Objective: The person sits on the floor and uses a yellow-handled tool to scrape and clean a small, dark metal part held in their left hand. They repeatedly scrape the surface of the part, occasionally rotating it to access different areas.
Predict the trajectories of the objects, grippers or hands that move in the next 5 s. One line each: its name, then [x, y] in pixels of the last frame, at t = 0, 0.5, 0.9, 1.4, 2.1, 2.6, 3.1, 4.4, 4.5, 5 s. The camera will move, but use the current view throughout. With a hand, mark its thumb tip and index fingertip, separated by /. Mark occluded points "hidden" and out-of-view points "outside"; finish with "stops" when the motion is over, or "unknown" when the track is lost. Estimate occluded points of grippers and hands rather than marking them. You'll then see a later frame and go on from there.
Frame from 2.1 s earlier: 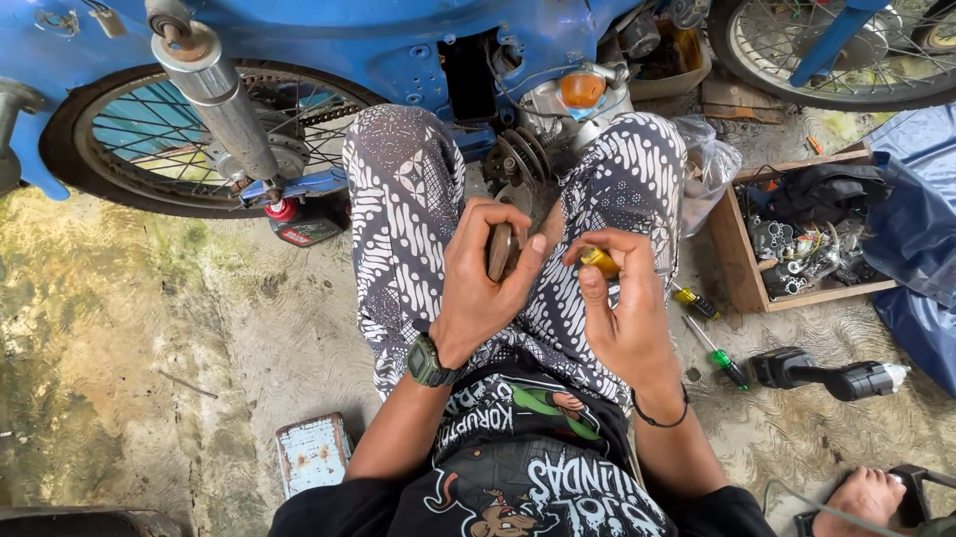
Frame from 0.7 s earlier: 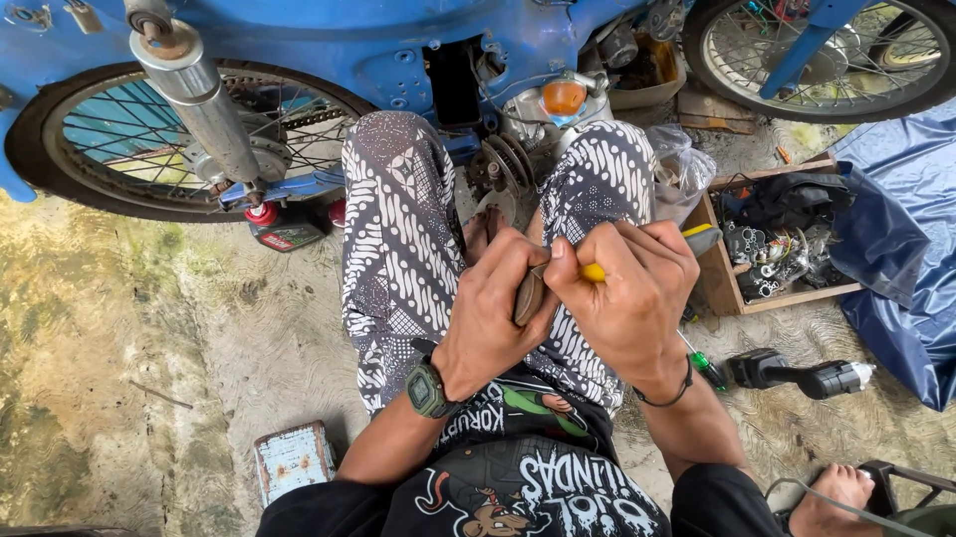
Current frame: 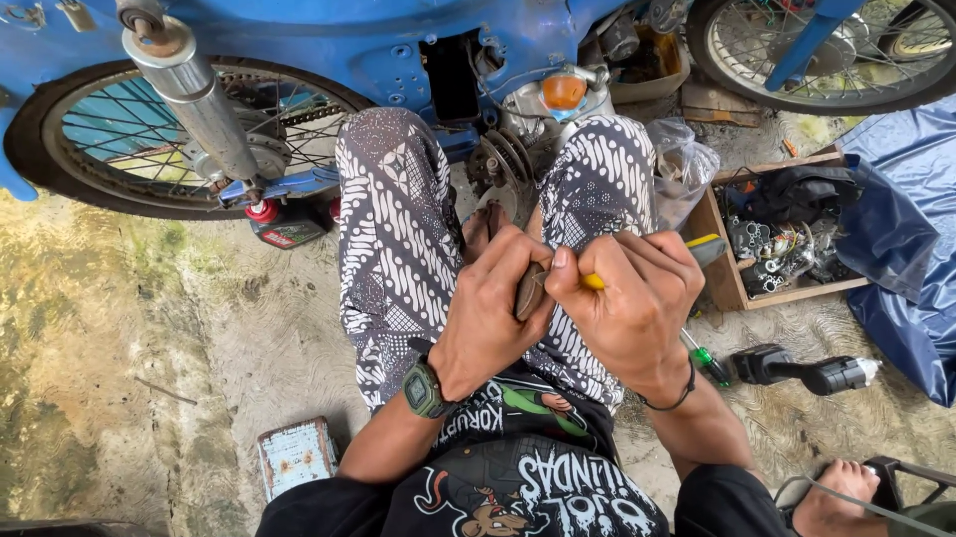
round dark metal part: [529, 292] [530, 290] [528, 287] [527, 291] [527, 293] [526, 291] [514, 280] [509, 259] [505, 267] [491, 274]
yellow and grey utility knife: [635, 267] [633, 269] [633, 263] [635, 261] [634, 265] [634, 278] [622, 247] [568, 261] [566, 264] [562, 270]
left hand: [557, 274]/[551, 273] [559, 272]/[552, 273] [555, 273]/[547, 269] [555, 275]/[549, 274] [551, 280]/[545, 278] [549, 274]/[546, 279] [552, 285]/[540, 261] [463, 234]/[514, 224] [465, 243]/[523, 232] [460, 262]/[502, 241]
right hand: [565, 242]/[591, 288] [560, 248]/[590, 293] [562, 240]/[591, 285] [560, 240]/[588, 285] [563, 246]/[594, 292] [555, 267]/[581, 305] [642, 240]/[612, 238] [529, 262]/[524, 247] [519, 267]/[510, 249] [548, 271]/[557, 258]

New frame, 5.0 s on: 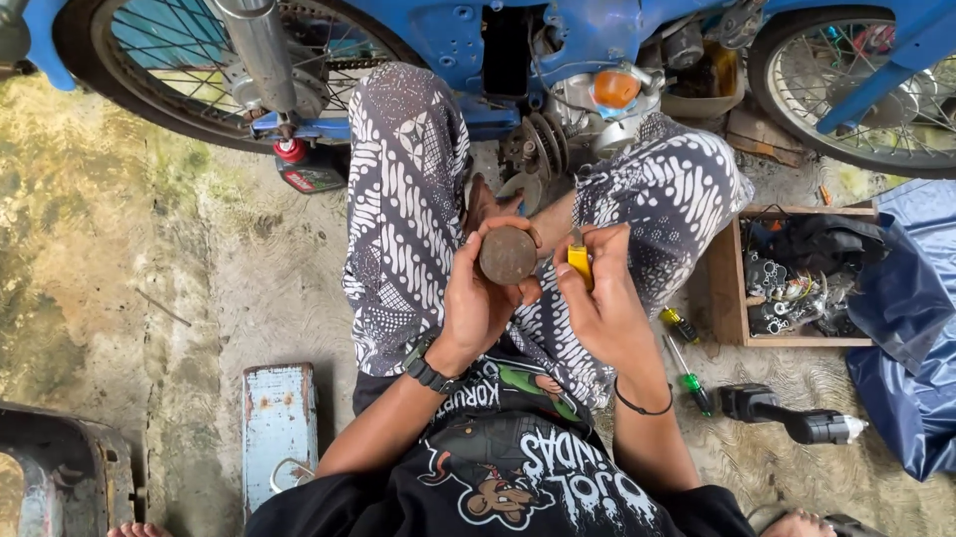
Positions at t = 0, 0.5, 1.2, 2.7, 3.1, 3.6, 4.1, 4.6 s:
round dark metal part: [506, 255] [481, 254] [483, 264] [495, 271] stops
yellow and grey utility knife: [578, 265] [547, 272] [533, 295] [548, 286] [540, 295] stops
left hand: [479, 236]/[524, 224] [452, 235]/[492, 221] [446, 242]/[504, 232] [472, 251]/[507, 246] [471, 249]/[505, 247] [473, 246]/[508, 246] stops
right hand: [565, 263]/[576, 252] [533, 274]/[531, 222] [508, 292]/[527, 286] [522, 282]/[547, 284] [519, 289]/[537, 291] [515, 295]/[539, 294] [519, 295]/[543, 296] [524, 289]/[544, 294]

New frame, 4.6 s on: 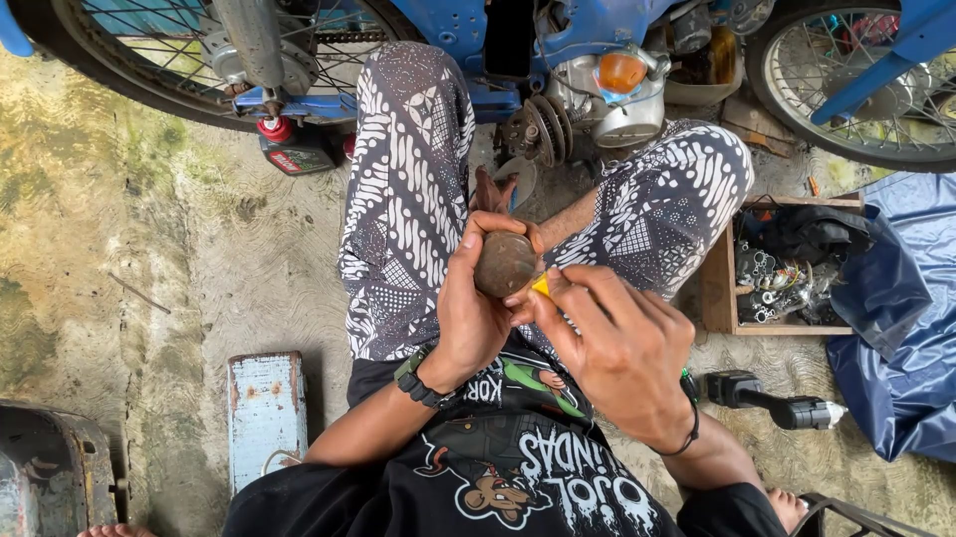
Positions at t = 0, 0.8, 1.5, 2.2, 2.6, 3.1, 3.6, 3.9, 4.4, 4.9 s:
left hand: [480, 234]/[518, 237] [474, 228]/[513, 234] [477, 233]/[510, 236] [481, 234]/[514, 236] [481, 235]/[517, 237] [482, 234]/[515, 238] [480, 233]/[514, 238] [477, 234]/[514, 237] [476, 237]/[513, 240] [501, 239]/[521, 238]
right hand: [533, 286]/[553, 291] [528, 289]/[550, 295] [533, 286]/[551, 294] [535, 276]/[553, 283] [523, 292]/[547, 288] [524, 292]/[547, 292] [519, 299]/[543, 305] [515, 300]/[545, 303] [513, 301]/[546, 311] [533, 281]/[554, 278]

